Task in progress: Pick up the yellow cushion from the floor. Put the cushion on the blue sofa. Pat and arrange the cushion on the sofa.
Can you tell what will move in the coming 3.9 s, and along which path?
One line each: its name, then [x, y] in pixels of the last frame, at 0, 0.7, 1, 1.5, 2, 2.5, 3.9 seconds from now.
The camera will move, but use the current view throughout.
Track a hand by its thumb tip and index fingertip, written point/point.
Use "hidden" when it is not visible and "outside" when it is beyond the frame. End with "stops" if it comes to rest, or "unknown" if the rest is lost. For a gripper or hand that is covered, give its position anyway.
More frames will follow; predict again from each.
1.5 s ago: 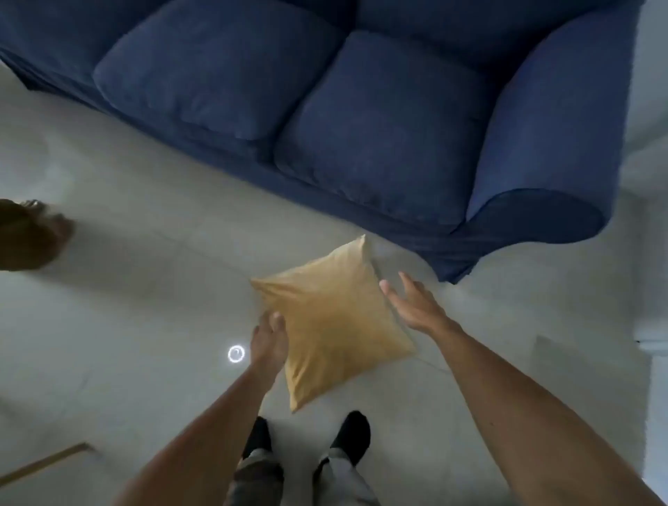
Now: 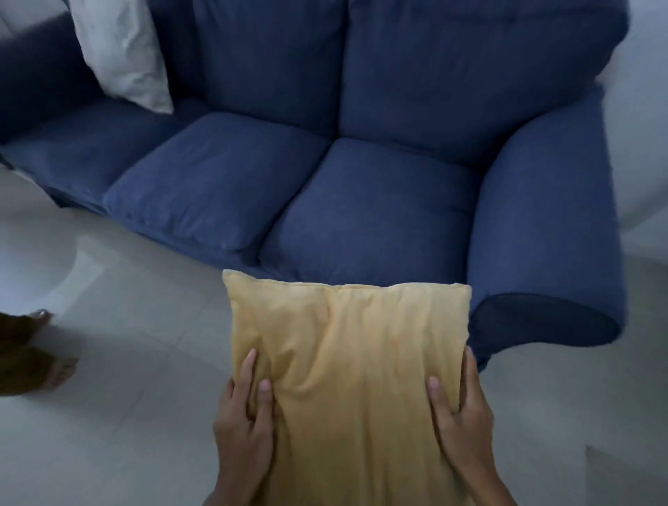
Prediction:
yellow cushion: [353, 402] [456, 71] [455, 68] [445, 91] [448, 69] [445, 83] [439, 110]
left hand: [269, 387]/[255, 352] [386, 28]/[382, 3] [398, 44]/[396, 25] [387, 70]/[386, 57] [431, 49]/[436, 25] [414, 61]/[417, 35] [362, 145]/[359, 124]
right hand: [436, 382]/[467, 344] [548, 48]/[597, 35] [514, 56]/[554, 50] [495, 88]/[530, 85] [470, 57]/[498, 29] [472, 73]/[497, 48] [476, 169]/[502, 142]

